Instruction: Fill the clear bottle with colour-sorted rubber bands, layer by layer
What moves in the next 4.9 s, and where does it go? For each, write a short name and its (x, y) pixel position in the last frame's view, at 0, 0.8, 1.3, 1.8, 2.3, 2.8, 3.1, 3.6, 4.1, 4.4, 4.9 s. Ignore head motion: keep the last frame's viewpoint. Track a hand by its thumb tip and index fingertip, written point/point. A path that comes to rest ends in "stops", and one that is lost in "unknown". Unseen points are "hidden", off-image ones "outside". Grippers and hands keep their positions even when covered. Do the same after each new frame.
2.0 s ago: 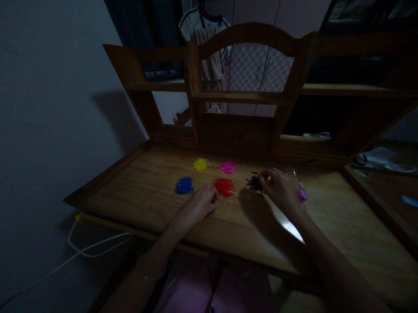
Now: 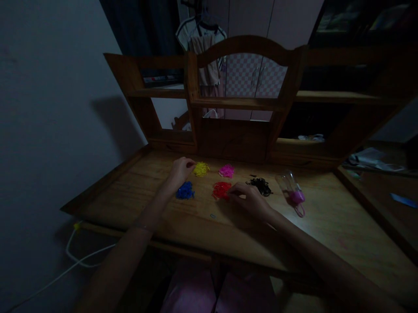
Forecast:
clear plastic bottle: (289, 183) (289, 183) (289, 183) (289, 183) (289, 183) (289, 183) (289, 183) (289, 183) (289, 183) (286, 184) (291, 196)
purple bottle cap with loop: (297, 198) (297, 198) (297, 198) (297, 198) (297, 198) (297, 198) (297, 198) (297, 198) (297, 198) (291, 200) (280, 212)
left hand: (195, 166)/(197, 164) (214, 216)/(214, 217) (188, 187)/(189, 189) (199, 186)/(201, 187) (199, 220)/(200, 219) (191, 220)/(192, 218) (193, 220)/(194, 218) (191, 221)/(195, 221) (189, 223)/(192, 220) (190, 224)/(193, 221) (211, 236)/(213, 225)
right hand: (231, 194)/(228, 194) (227, 159)/(224, 160) (264, 175)/(260, 174) (273, 173)/(271, 167) (250, 176)/(250, 181) (247, 190)/(248, 186) (256, 197)/(245, 185) (225, 179)/(221, 174) unknown

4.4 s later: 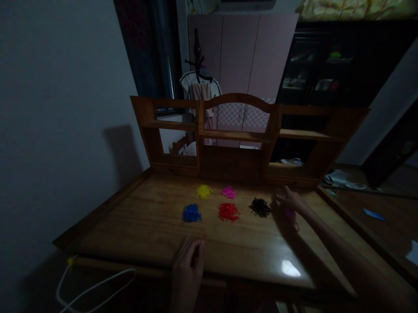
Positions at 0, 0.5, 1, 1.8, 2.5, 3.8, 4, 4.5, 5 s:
clear plastic bottle: (282, 202) (289, 209) (273, 243) (263, 241) (270, 244) (266, 242) (270, 241) (292, 222) (257, 199)
purple bottle cap with loop: (290, 214) (286, 221) (257, 234) (242, 233) (243, 238) (230, 233) (233, 231) (256, 242) (256, 241)
left hand: (202, 248)/(204, 245) (226, 257)/(226, 246) (252, 233)/(254, 230) (239, 239)/(240, 226) (239, 226)/(238, 242) (233, 221)/(229, 238) (241, 229)/(234, 233) (261, 249)/(257, 238) (215, 184)/(209, 184)
right hand: (276, 196)/(280, 191) (290, 200)/(293, 197) (273, 245)/(268, 240) (261, 252)/(255, 232) (268, 252)/(260, 234) (268, 249)/(262, 233) (271, 247)/(267, 231) (282, 229)/(283, 213) (249, 204)/(247, 190)

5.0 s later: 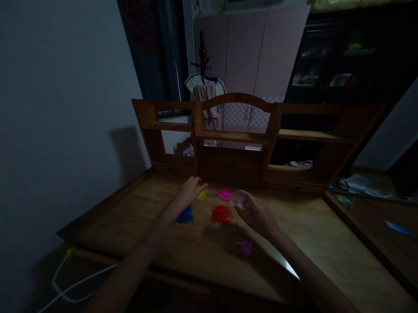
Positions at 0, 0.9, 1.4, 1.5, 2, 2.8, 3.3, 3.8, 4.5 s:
clear plastic bottle: (242, 204) (239, 215) (239, 217) (240, 218) (240, 217) (240, 214) (238, 211) (206, 184) (207, 183)
bunch of yellow rubber bands: (202, 194) (203, 193) (203, 193) (203, 193) (202, 192) (199, 191) (198, 191) (197, 187) (196, 182)
left hand: (209, 186)/(204, 186) (199, 197)/(207, 190) (199, 194)/(205, 194) (200, 194)/(204, 194) (198, 191)/(203, 190) (196, 186)/(198, 184) (197, 187)/(197, 185) unknown
right hand: (240, 208)/(239, 194) (239, 220)/(235, 204) (238, 221)/(234, 204) (238, 221)/(234, 204) (239, 220)/(235, 206) (237, 218)/(235, 206) (235, 215)/(234, 203) (208, 187)/(207, 182) (207, 185)/(205, 177)

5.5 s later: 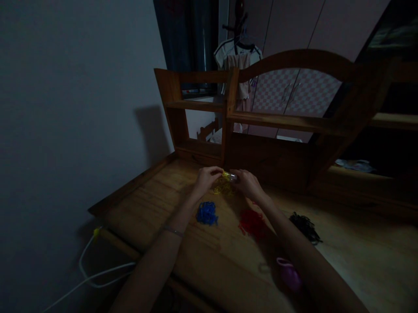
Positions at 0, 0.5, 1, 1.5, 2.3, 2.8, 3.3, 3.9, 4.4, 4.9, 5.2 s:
clear plastic bottle: (234, 179) (236, 179) (233, 178) (232, 179) (229, 180) (228, 177) (231, 176) (249, 168) (244, 172) stops
bunch of yellow rubber bands: (225, 176) (226, 178) (224, 181) (223, 182) (222, 181) (224, 181) (223, 182) (227, 193) (229, 192) (228, 187) (227, 183)
left hand: (222, 174)/(224, 173) (223, 174)/(226, 174) (222, 175)/(226, 174) (224, 173)/(223, 174) (225, 169)/(223, 169) (224, 167)/(229, 163) (224, 169)/(230, 160) (228, 185)/(230, 178) (229, 198)/(234, 189) unknown
right hand: (233, 183)/(230, 172) (234, 182)/(231, 172) (234, 183)/(231, 172) (234, 183)/(230, 173) (230, 185)/(228, 176) (228, 184)/(228, 177) (229, 182)/(230, 177) (241, 173)/(245, 170) (241, 180)/(244, 176) (241, 179)/(244, 176) (243, 182)/(244, 176)

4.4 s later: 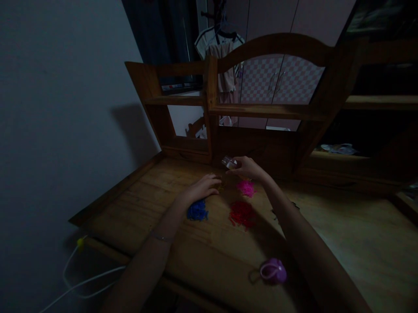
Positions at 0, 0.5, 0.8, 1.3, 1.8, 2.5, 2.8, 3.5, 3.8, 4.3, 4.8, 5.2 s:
clear plastic bottle: (231, 164) (231, 164) (233, 166) (222, 170) stops
bunch of yellow rubber bands: (219, 186) (217, 181) (215, 178) (209, 162) (213, 165) stops
right hand: (229, 172)/(232, 169) (229, 172)/(232, 168) (231, 174)/(232, 169) (222, 178)/(223, 174) (221, 177)/(222, 172) (222, 175)/(220, 167) stops

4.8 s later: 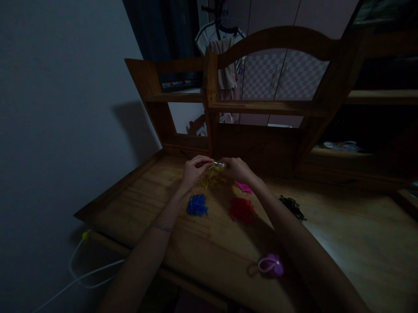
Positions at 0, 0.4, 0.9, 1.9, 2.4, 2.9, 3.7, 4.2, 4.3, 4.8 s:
clear plastic bottle: (220, 166) (220, 166) (220, 166) (227, 158) (233, 152) (234, 153) (231, 154) (229, 163) (230, 163) (224, 165)
bunch of yellow rubber bands: (214, 165) (213, 164) (213, 165) (211, 181) (214, 180) (217, 180) (222, 181) (217, 177) (216, 173) (215, 165)
left hand: (212, 163)/(213, 163) (209, 163)/(211, 162) (210, 164)/(210, 162) (199, 168)/(194, 175) (218, 186)/(216, 175) unknown
right hand: (221, 173)/(218, 165) (221, 175)/(219, 166) (221, 174)/(219, 165) (226, 165)/(230, 159) (230, 161)/(235, 155) (231, 161)/(235, 155) (229, 162)/(233, 155) (230, 171)/(232, 165) (230, 172)/(231, 165) (225, 172)/(224, 165)

